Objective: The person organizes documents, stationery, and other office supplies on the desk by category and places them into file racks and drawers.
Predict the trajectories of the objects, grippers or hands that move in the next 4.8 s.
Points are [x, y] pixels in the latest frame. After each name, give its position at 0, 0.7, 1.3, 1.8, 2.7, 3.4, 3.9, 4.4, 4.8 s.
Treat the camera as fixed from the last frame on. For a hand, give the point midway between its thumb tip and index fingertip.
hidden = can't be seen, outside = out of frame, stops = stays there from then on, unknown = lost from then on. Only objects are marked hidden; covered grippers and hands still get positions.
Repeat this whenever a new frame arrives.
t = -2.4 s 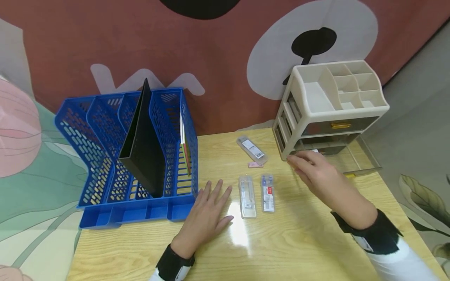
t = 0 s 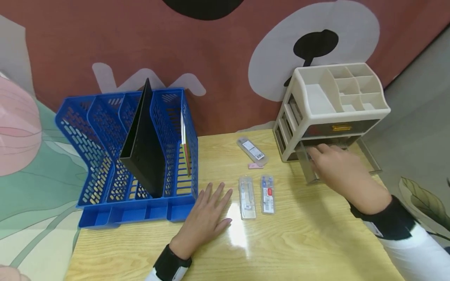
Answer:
right hand: [313, 158] [266, 168] [250, 168] [253, 169] [245, 174] [250, 174] [254, 177] [259, 181] [268, 178]

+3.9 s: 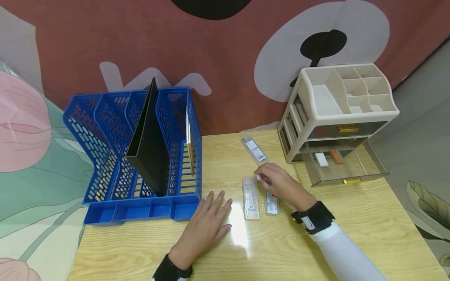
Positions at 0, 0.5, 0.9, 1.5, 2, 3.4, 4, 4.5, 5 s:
right hand: [259, 178] [263, 182] [273, 179] [319, 164] [347, 155] [351, 151] [358, 160] [369, 168] [374, 179]

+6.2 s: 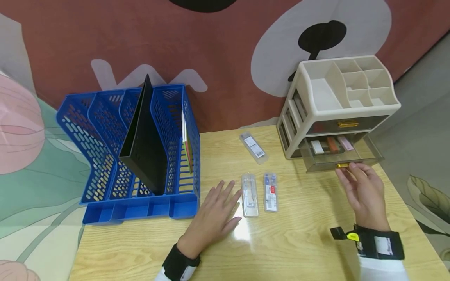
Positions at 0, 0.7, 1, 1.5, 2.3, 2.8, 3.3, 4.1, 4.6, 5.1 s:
translucent middle drawer with gold handle: [340, 153] [332, 145] [332, 142] stops
translucent bottom drawer with gold handle: hidden [316, 153] [316, 153] [316, 153] [316, 153] [319, 151] [320, 151] [323, 157] [328, 164] [329, 167]
right hand: [356, 164] [345, 147] [344, 142] [341, 140] [342, 147] [332, 148] [328, 149] [334, 162] [340, 175] [341, 182]

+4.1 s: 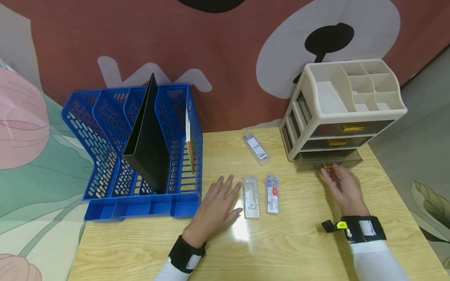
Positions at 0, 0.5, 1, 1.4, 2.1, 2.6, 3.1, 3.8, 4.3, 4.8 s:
translucent bottom drawer with gold handle: [327, 160] [331, 167] [332, 170] stops
clear plastic compass case: [251, 197] [251, 197] [251, 197] [251, 197] [251, 197] [251, 197] [248, 195] [247, 191] [255, 188] [289, 181]
right hand: [337, 165] [344, 179] [345, 186] [344, 189] [354, 183] [281, 182] [248, 191] [246, 193] [255, 192] [291, 185]

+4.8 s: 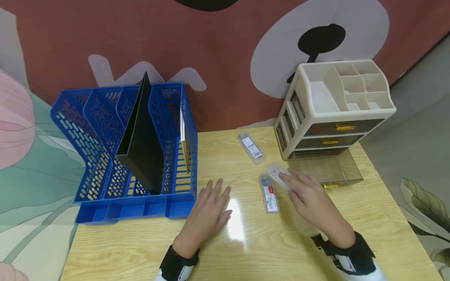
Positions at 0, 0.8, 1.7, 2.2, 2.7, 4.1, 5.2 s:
clear plastic compass case: [284, 180] [320, 164] [309, 163] [305, 167] stops
clear compass case with red label: [269, 194] [269, 194] [269, 194] [269, 194] [269, 194] [266, 191] [251, 192]
left hand: [232, 200] [246, 205] unknown
right hand: [286, 183] [325, 167] [310, 162] [305, 161] [304, 161] [266, 188] [253, 189]

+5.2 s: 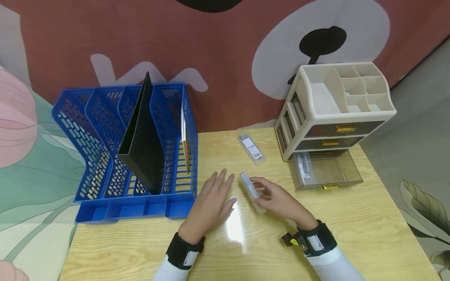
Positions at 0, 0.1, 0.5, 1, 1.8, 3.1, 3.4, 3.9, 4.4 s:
clear compass case with red label: [252, 192] [251, 194] [249, 196] [244, 200] [244, 190] [325, 169] [331, 165] [324, 162] [319, 165]
left hand: [235, 187] [236, 185] [240, 178] [238, 182] [239, 184] [235, 197] [232, 201] stops
right hand: [253, 190] [253, 191] [253, 193] [250, 196] [251, 192] [332, 175] [336, 170] [328, 164] [318, 161]

